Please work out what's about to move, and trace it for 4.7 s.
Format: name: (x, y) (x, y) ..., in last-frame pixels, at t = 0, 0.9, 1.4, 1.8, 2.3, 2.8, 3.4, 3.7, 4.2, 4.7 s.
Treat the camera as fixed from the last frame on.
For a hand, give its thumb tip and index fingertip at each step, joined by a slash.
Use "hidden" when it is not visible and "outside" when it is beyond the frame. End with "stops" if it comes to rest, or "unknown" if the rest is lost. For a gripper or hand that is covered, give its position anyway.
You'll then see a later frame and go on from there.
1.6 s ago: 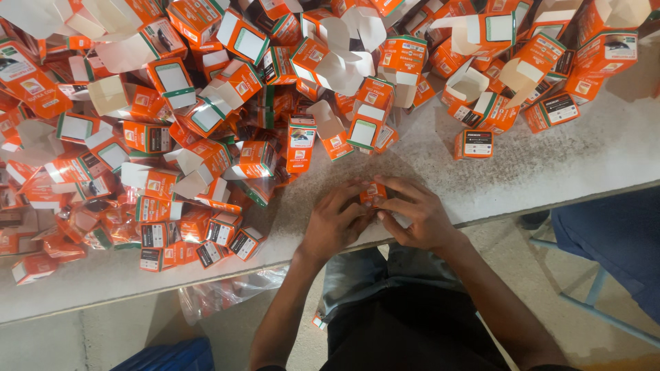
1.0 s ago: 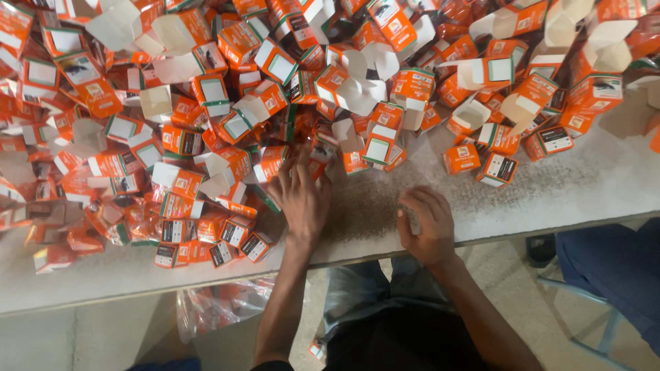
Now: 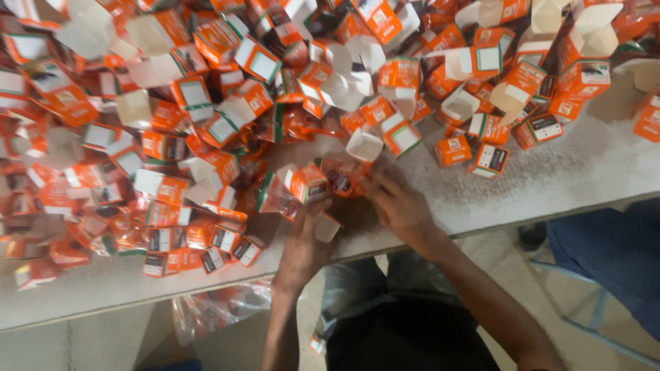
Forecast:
small orange carton: (326, 227) (400, 211) (395, 215) (391, 210) (389, 209) (388, 209) (388, 207) (389, 206) (390, 218) (389, 213)
orange and clear plastic pouch: (345, 180) (417, 211) (403, 216) (395, 209) (392, 211) (389, 213) hidden hidden hidden hidden
left hand: (342, 238)/(331, 199) (400, 230)/(392, 191) (394, 228)/(393, 197) (395, 232)/(388, 195) (396, 233)/(393, 195) (398, 231)/(387, 204) (386, 225)/(385, 202) (387, 225)/(387, 205) (385, 231)/(382, 216) (386, 230)/(385, 217)
right hand: (375, 206)/(360, 178) (419, 221)/(429, 213) (407, 236)/(407, 222) (403, 228)/(393, 208) (393, 216)/(396, 210) (380, 244)/(394, 204) (397, 230)/(395, 206) (396, 226)/(393, 203) (401, 229)/(410, 223) (398, 225)/(399, 215)

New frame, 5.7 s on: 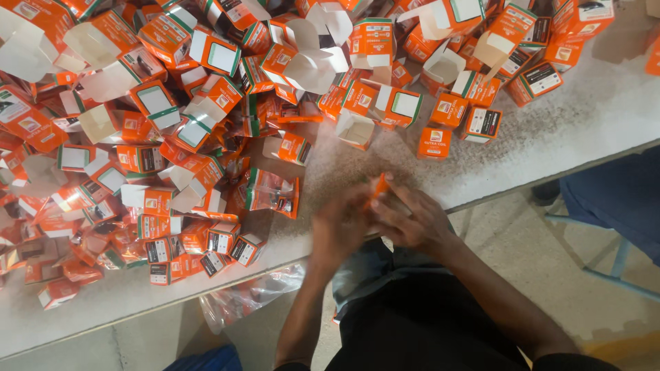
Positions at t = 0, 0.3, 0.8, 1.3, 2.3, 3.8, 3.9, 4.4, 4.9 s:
orange and clear plastic pouch: (379, 191) (385, 207) (411, 199) (387, 183) (387, 184) hidden hidden hidden hidden
small orange carton: (354, 128) (354, 128) (374, 185) (377, 180) (384, 186) (379, 184) (378, 183) (377, 181) (382, 178)
left hand: (363, 210)/(360, 187) (360, 171)/(323, 140) (387, 200)/(369, 166) (383, 209)/(372, 182) (388, 206)/(378, 170) (374, 201)/(365, 190) (374, 198)/(368, 192) (372, 200)/(373, 192) (359, 204)/(362, 189)
right hand: (375, 222)/(376, 202) (392, 211)/(383, 199) (419, 204)/(421, 201) (394, 222)/(380, 186) (377, 223)/(386, 176) (394, 198)/(395, 182) (395, 203)/(390, 183) (388, 193)/(382, 184) (384, 195)/(390, 187)

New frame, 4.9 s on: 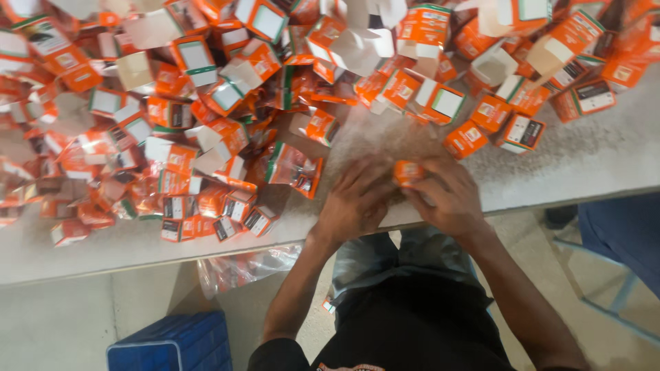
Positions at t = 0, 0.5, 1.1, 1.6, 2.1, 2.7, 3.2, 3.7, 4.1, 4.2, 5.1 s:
small orange carton: (408, 172) (458, 164) stops
small orange carton: hidden hidden (417, 148) (369, 192) (364, 171) (374, 174) (386, 179) (383, 175) (379, 173) (378, 170) (377, 178)
orange and clear plastic pouch: (294, 168) (365, 193) (386, 195) (406, 197) (409, 189) (381, 173) (388, 180) (385, 174) (379, 176) (379, 174) hidden
left hand: (380, 195)/(386, 180) (369, 201)/(358, 177) (423, 188)/(392, 142) (366, 197)/(358, 161) (385, 193)/(349, 148) (387, 196)/(376, 153) (390, 195)/(381, 161) (385, 196)/(376, 158) (376, 195)/(360, 165) (377, 191)/(364, 168) (375, 196)/(365, 189)
right hand: (408, 190)/(415, 183) (375, 220)/(366, 184) (393, 211)/(395, 184) (398, 204)/(387, 174) (397, 195)/(405, 165) (393, 203)/(374, 178) (393, 187)/(399, 173) (373, 210)/(380, 174) (373, 206)/(377, 169) (383, 198)/(393, 161) (389, 193)/(402, 194)

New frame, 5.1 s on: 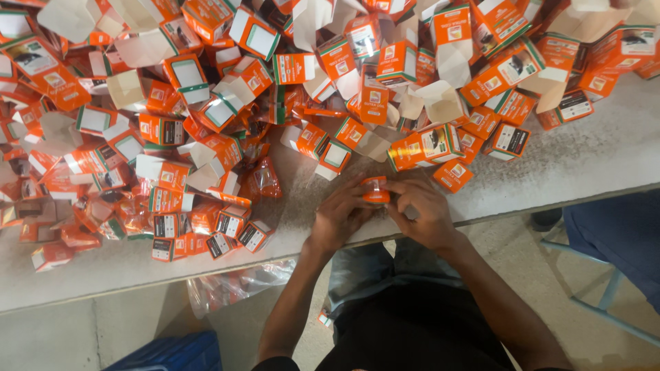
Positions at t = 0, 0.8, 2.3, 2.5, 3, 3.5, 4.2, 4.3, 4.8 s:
small orange carton: (375, 191) (376, 195) (411, 177) stops
small orange carton: (333, 159) (333, 159) (336, 198) (347, 192) (350, 197) (351, 199) (349, 190) (348, 193) (354, 196)
orange and clear plastic pouch: hidden hidden (340, 117) (406, 183) (356, 198) (356, 207) (348, 196) (349, 197) (353, 202)
left hand: (374, 209)/(364, 202) (377, 220)/(369, 210) (352, 208)/(339, 189) (359, 208)/(345, 181) (366, 219)/(343, 171) (364, 221)/(341, 170) (358, 214)/(338, 172) (359, 217)/(343, 177) (361, 217)/(346, 180)
right hand: (388, 205)/(402, 206) (388, 210)/(385, 202) (354, 116)/(366, 98) (427, 180)/(434, 155) (354, 210)/(358, 193) (375, 204)/(354, 191) (355, 230)/(344, 186) (356, 230)/(345, 187) (371, 225)/(360, 186)

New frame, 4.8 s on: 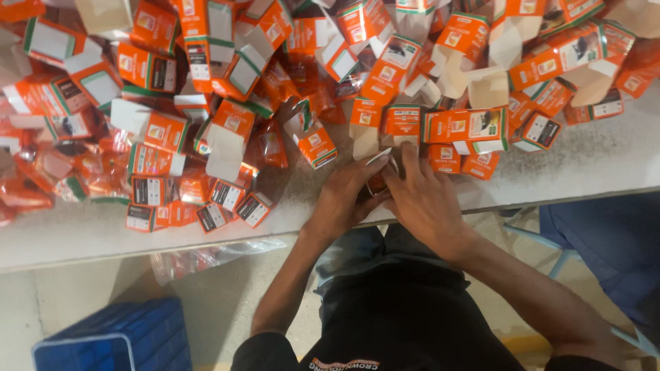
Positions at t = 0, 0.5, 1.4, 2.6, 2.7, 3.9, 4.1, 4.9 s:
small orange carton: (480, 164) (480, 164) (480, 164) (480, 164) (480, 164) (480, 164) (480, 164) (560, 104)
small orange carton: (379, 173) (377, 165) (378, 167) (387, 176) (387, 178) (430, 151) (439, 152) (534, 119)
left hand: (385, 196)/(381, 155) (378, 188)/(356, 163) (377, 189)/(375, 159) (386, 193)/(382, 183) (387, 201)/(380, 191) (303, 137)/(286, 105) (329, 149)/(308, 129) (539, 133)/(550, 61)
right hand: (390, 204)/(386, 162) (381, 203)/(379, 166) (384, 190)/(384, 164) (395, 189)/(393, 180) (397, 193)/(393, 183) (434, 175)/(444, 157) (449, 174)/(451, 159) (542, 115)/(592, 64)

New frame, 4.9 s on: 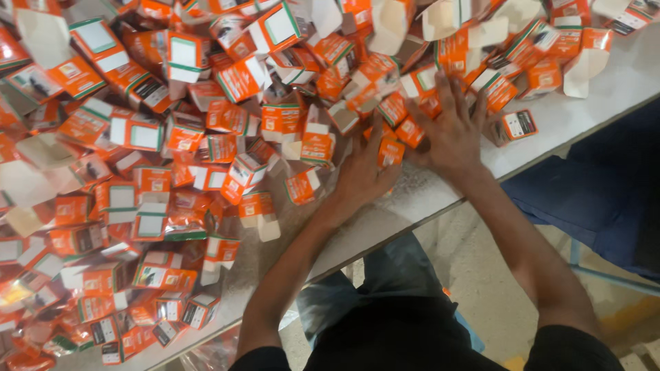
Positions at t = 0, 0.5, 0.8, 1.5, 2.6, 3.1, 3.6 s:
small orange carton: (410, 131) (465, 102) (468, 98) hidden hidden hidden hidden
small orange carton: (390, 154) (403, 133) (401, 178) (287, 253) hidden hidden hidden
left hand: (397, 164)/(370, 110) (407, 146)/(389, 96) (401, 195)/(380, 150) (306, 256)/(294, 245) (254, 103)/(185, 54) unknown
right hand: (395, 148)/(403, 99) (438, 134)/(440, 95) (465, 131)/(553, 84) (346, 190)/(361, 142) (252, 96)/(255, 32) (286, 44)/(295, 6) unknown

